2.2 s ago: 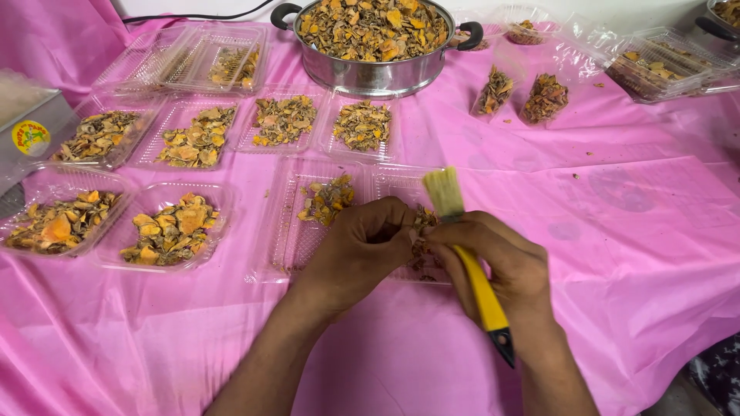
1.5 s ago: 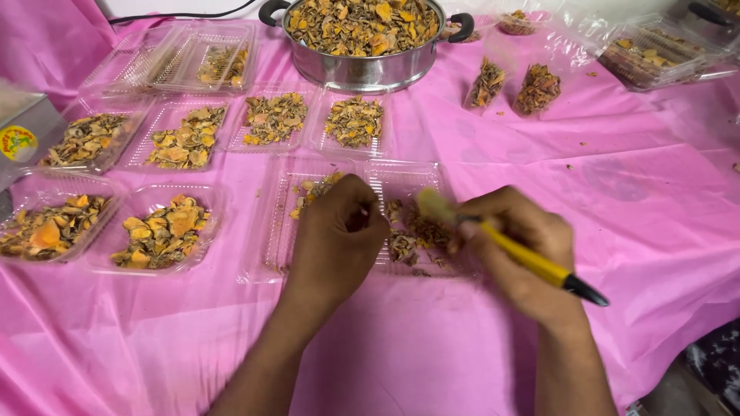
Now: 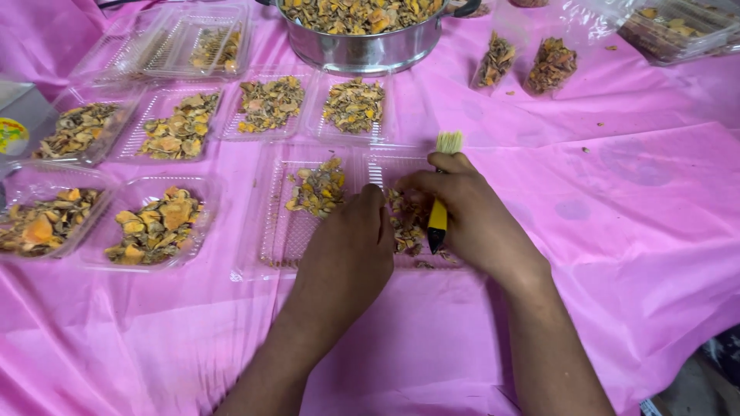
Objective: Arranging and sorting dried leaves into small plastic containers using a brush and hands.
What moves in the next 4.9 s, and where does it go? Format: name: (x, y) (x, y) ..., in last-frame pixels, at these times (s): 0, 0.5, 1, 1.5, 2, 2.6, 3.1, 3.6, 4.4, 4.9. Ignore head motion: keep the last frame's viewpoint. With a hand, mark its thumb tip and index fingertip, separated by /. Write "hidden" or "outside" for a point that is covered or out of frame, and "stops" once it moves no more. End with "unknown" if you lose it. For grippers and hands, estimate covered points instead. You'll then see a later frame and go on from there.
yellow-handled paintbrush: (442, 194) (439, 195) (428, 203) (450, 199) (443, 206) (455, 197) (448, 208) (459, 214) (474, 262) (471, 247)
small pale dried piece: hidden hidden hidden hidden hidden hidden hidden (410, 216) (383, 200) (387, 204)
left hand: (383, 212)/(380, 224) (383, 211)/(377, 226) (383, 208)/(379, 224) (387, 217)/(384, 230) (391, 222)/(392, 228) (390, 224)/(393, 229) (394, 216)/(396, 227) (403, 227)/(403, 235) (379, 210)/(383, 223) (399, 212)/(392, 225)
right hand: (447, 216)/(397, 190) (422, 214)/(404, 205) (427, 221)/(392, 208) (436, 218)/(422, 217) (432, 228)/(398, 208) (434, 225)/(410, 202) (420, 228)/(404, 213) (415, 220)/(414, 215) (443, 246)/(433, 237) (437, 218)/(422, 213)

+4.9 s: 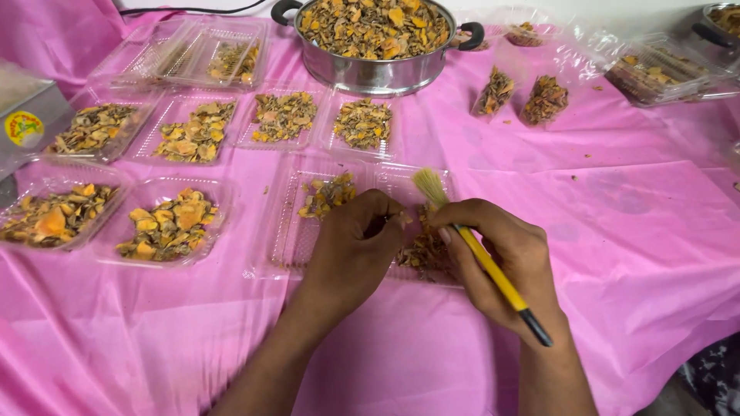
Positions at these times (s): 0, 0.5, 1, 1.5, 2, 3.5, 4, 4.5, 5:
yellow-handled paintbrush: (482, 257) (479, 257) (491, 257) (494, 254) (501, 251) (434, 242) (448, 235) (494, 236) (484, 246)
small pale dried piece: (404, 215) (415, 220) (429, 227) (444, 234) (439, 231) hidden hidden hidden hidden
left hand: (414, 222)/(407, 234) (417, 240)/(428, 254) (434, 240)/(426, 263) (443, 231)/(436, 264) (430, 236)/(439, 237) (346, 206)/(350, 217) (407, 228)/(402, 234) (429, 249)/(431, 251) (423, 249)/(414, 249)
right hand: (451, 229)/(438, 224) (436, 231)/(425, 228) (448, 236)/(431, 229) (449, 234)/(438, 223) (441, 235)/(436, 230) (408, 246)/(390, 237) (427, 248)/(418, 244) (447, 243)/(445, 241) (433, 233)/(437, 234)

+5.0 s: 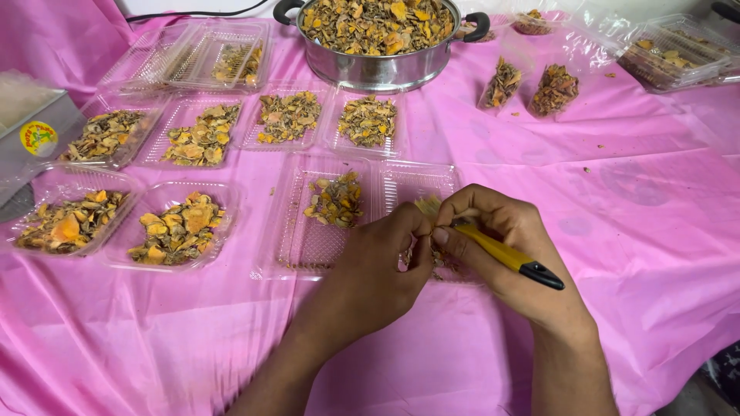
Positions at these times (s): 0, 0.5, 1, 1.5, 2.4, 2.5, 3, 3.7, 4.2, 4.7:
yellow-handled paintbrush: (489, 244) (526, 272) (475, 240) (493, 244) (523, 272) (510, 271) (498, 241) (491, 234) (476, 249) (514, 232)
small orange dried piece: hidden (409, 203) (416, 215) (427, 219) (400, 209) (398, 208) hidden hidden hidden hidden
left hand: (428, 247)/(418, 247) (407, 223)/(398, 227) (415, 227)/(409, 235) (416, 231)/(419, 241) (411, 225)/(396, 232) (389, 221)/(386, 222) (331, 219)/(340, 201) (403, 252)/(418, 235) (407, 250)/(416, 246) (429, 238)/(430, 242)
right hand: (437, 231)/(441, 232) (481, 219)/(468, 228) (433, 222)/(424, 211) (440, 231)/(435, 233) (471, 243)/(473, 222) (454, 252)/(449, 238) (459, 252)/(444, 242) (449, 241)/(433, 215) (433, 258)/(423, 255) (439, 230)/(449, 223)

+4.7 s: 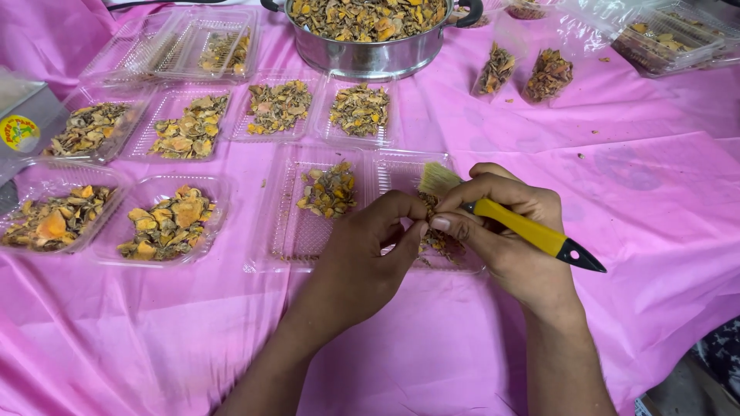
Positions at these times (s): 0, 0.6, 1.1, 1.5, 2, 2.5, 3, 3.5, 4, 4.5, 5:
yellow-handled paintbrush: (509, 220) (492, 236) (531, 252) (489, 265) (513, 285) (503, 244) (469, 250) (507, 254) (497, 250) (491, 259) (496, 262)
small brown dried piece: hidden (418, 211) (412, 203) (407, 201) (399, 199) (405, 202) (408, 218) (436, 238) (431, 225) (422, 229) (418, 221)
left hand: (423, 227)/(424, 232) (413, 220)/(425, 221) (410, 213)/(422, 217) (399, 206)/(398, 223) (391, 205)/(398, 215) (401, 215)/(396, 231) (403, 224)/(414, 233) (428, 242)/(437, 253) (426, 237)/(422, 247) (418, 240)/(395, 257) (410, 232)/(404, 246)
right hand: (433, 219)/(443, 212) (426, 227)/(421, 203) (495, 227)/(513, 178) (456, 242)/(448, 234) (461, 248)/(448, 242) (459, 213)/(442, 197) (419, 229)/(415, 219) (456, 237)/(444, 233) (444, 234)/(431, 214) (438, 242)/(425, 219) (449, 231)/(441, 206)

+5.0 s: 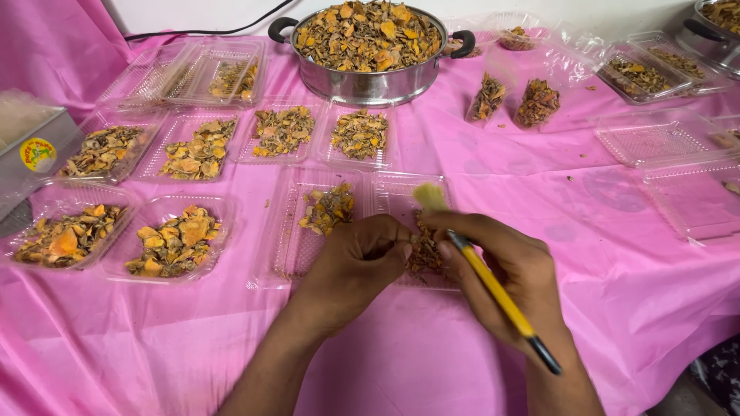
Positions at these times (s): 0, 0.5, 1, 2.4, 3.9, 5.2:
yellow-handled paintbrush: (486, 277) (476, 282) (509, 223) (465, 254) (477, 260) (516, 296)
left hand: (405, 249)/(400, 262) (393, 231)/(390, 242) (328, 217)/(332, 230) (404, 244)/(400, 254) (416, 266)/(411, 270) (390, 243)/(390, 248)
right hand: (442, 248)/(434, 225) (440, 258)/(442, 241) (492, 212)/(459, 211) (425, 267)/(409, 245) (428, 259)/(420, 248) (450, 264)/(447, 262)

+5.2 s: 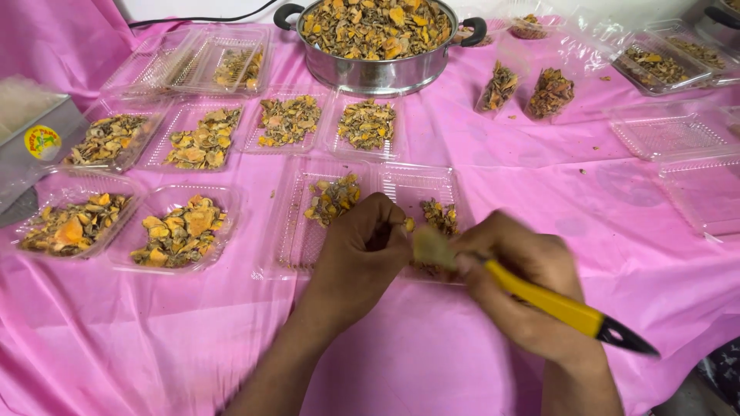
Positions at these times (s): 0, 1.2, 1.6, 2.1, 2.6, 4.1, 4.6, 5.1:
yellow-handled paintbrush: (530, 294) (467, 272) (488, 259) (558, 351) outside (494, 230) (530, 214) (512, 218)
small yellow dried piece: (409, 225) (415, 242) (426, 230) (420, 228) (414, 221) hidden hidden hidden
left hand: (398, 237)/(398, 241) (406, 243)/(415, 248) (418, 240)/(424, 243) (412, 244)/(399, 256) (409, 234)/(405, 242) (436, 251)/(423, 217) (453, 268)/(446, 264) (432, 259)/(454, 232)
right hand: (460, 260)/(457, 258) (429, 239)/(420, 226) (433, 228)/(432, 226) (485, 317)/(481, 307) outside (477, 232)/(467, 226) (502, 208)/(499, 204) (480, 210)/(479, 207)

